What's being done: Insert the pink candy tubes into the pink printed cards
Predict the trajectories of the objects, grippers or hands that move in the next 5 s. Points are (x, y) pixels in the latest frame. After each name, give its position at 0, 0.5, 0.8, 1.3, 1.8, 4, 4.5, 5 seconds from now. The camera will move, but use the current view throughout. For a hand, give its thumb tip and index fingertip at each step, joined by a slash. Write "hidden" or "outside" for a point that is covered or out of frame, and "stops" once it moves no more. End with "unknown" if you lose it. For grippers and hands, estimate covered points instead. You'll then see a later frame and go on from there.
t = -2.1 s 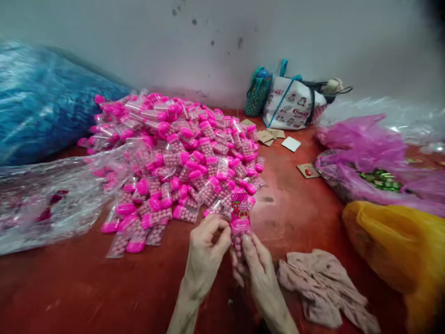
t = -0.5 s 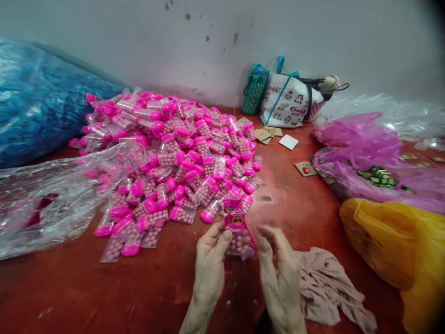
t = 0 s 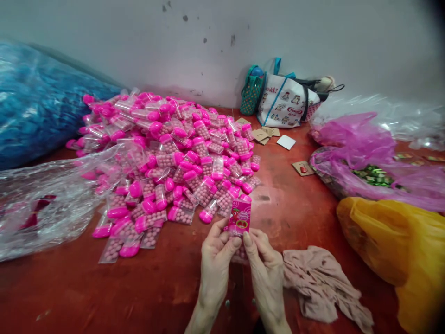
pink candy tube with printed card: (239, 229) (250, 235) (249, 236) (242, 238) (242, 241) hidden hidden hidden
pale pink cloth: (321, 282) (321, 282) (321, 282) (321, 282) (321, 282) (334, 282) (323, 271) (322, 277)
left hand: (240, 235)/(231, 221) (260, 254)/(247, 232) (256, 254)/(247, 228) (244, 232)/(249, 230) (244, 238)/(254, 232) unknown
right hand: (247, 238)/(239, 233) (244, 235)/(243, 230) (244, 237)/(239, 234) (235, 260)/(234, 240) (233, 261)/(232, 246) (308, 295)/(297, 277) (318, 263)/(316, 266) (251, 246)/(258, 244)

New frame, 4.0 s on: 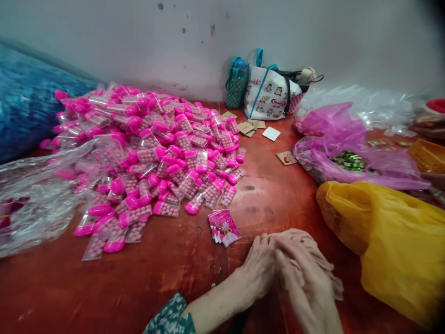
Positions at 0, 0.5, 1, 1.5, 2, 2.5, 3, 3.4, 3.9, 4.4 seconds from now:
pink printed card sleeve: (225, 227) (225, 227) (225, 227) (232, 226) (225, 231) (216, 233) (215, 235) (209, 232) (206, 238) (204, 236)
pale pink cloth: (306, 257) (300, 250) (300, 255) stops
right hand: (283, 271)/(276, 256) (296, 243)/(295, 247) (234, 233)/(242, 231) (243, 229)/(243, 242) (235, 240)/(236, 255) (224, 241)/(226, 255) (223, 244)/(222, 260) (219, 242)/(216, 250) (206, 251)/(209, 251) (213, 245)/(209, 259)

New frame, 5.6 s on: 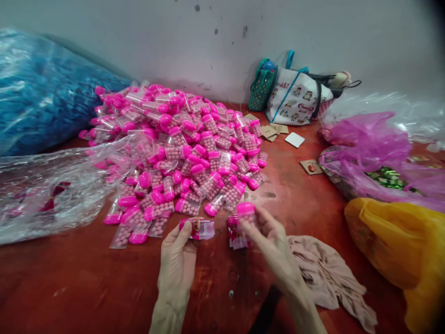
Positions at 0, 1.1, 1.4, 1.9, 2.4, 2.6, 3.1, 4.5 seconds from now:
clear candy tube with pink cap: hidden (228, 246) (229, 246) (227, 242) (228, 242) (226, 243) (227, 241) (219, 239)
pink printed card sleeve: (197, 229) (205, 227) (207, 225) (212, 219) (214, 218) (209, 220) (214, 221) (214, 212)
left hand: (193, 221)/(193, 219) (213, 225)/(204, 214) (218, 225)/(215, 214) (218, 224)/(225, 225) (217, 227)/(226, 226) (213, 231)/(224, 225) (225, 232)/(230, 225) (219, 229)/(228, 229)

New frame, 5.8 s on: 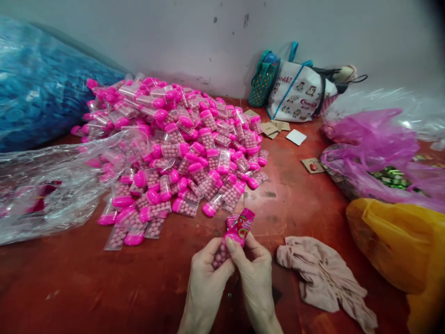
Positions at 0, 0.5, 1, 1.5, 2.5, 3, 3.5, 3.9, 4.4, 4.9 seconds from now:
clear candy tube with pink cap: (226, 250) (227, 245) (233, 248) (234, 248) (224, 247) (225, 246) (215, 255) (219, 253) (218, 249) (223, 251)
pink printed card sleeve: (241, 226) (241, 220) (252, 226) (241, 225) (209, 223) (211, 220) (216, 222) (220, 221) (220, 220) (223, 220)
left hand: (240, 257)/(237, 253) (234, 251)/(239, 246) (240, 253)/(243, 254) (236, 248)/(240, 242) (220, 232)/(226, 232) (216, 237)/(223, 233) (212, 234)/(220, 249) (217, 235)/(224, 248) (226, 247)/(230, 243) (227, 243)/(233, 246)
right hand: (228, 241)/(228, 236) (234, 239)/(228, 234) (240, 232)/(231, 229) (226, 238)/(223, 238) (224, 264)/(224, 238) (224, 257)/(216, 247) (237, 252)/(225, 238) (241, 254)/(227, 242) (238, 247)/(227, 241) (245, 240)/(234, 239)

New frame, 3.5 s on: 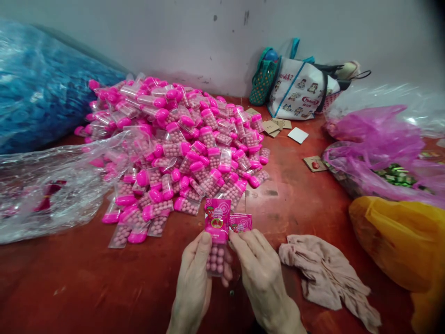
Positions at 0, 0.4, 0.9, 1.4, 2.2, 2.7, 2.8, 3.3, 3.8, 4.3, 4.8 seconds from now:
clear candy tube with pink cap: (217, 252) (221, 251) (220, 247) (224, 248) (227, 240) (233, 244) (232, 245) (231, 243) (235, 239) (234, 238) (234, 242)
pink printed card sleeve: (218, 220) (221, 220) (221, 218) (225, 219) (238, 220) (254, 226) (252, 228) (252, 224) (256, 217) (246, 212) (248, 219)
left hand: (213, 232)/(221, 247) (219, 233)/(226, 246) (228, 245)/(231, 241) (228, 241)/(234, 244) (229, 237)/(228, 237) (240, 249)/(236, 239) (238, 249)/(234, 239) (238, 248)/(235, 238) (240, 241)/(240, 234) (236, 235)/(235, 231) (235, 231)/(240, 236)
right hand: (239, 250)/(227, 236) (243, 251)/(229, 240) (240, 245)/(229, 238) (246, 238)/(236, 237) (236, 233)/(230, 234) (235, 234)/(231, 232) (232, 236)/(229, 233) (242, 228)/(237, 226) (246, 229)/(242, 232) (241, 233)/(236, 229) (255, 224)/(252, 225)

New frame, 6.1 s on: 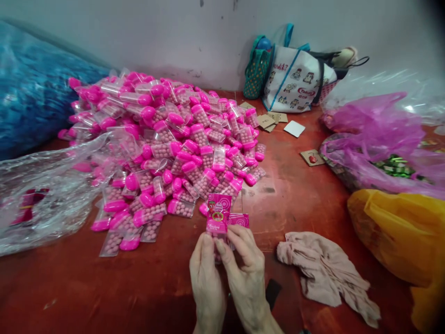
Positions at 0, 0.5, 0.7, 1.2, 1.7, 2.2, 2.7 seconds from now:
clear candy tube with pink cap: (218, 240) (227, 241) (220, 240) (219, 250) (218, 248) (211, 245) (213, 250)
pink printed card sleeve: (218, 213) (217, 215) (201, 215) (198, 219) (200, 220) (194, 224) (197, 228)
left hand: (210, 237)/(218, 242) (214, 235)/(216, 226) (211, 229)/(217, 225) (209, 236)/(218, 234) (204, 242)/(212, 236) (203, 239)/(207, 234) (211, 240)/(217, 235)
right hand: (222, 244)/(219, 232) (235, 240)/(228, 227) (224, 251)/(221, 235) (224, 268)/(214, 252) (226, 266)/(221, 245) (220, 261)/(213, 250) (217, 269)/(217, 245)

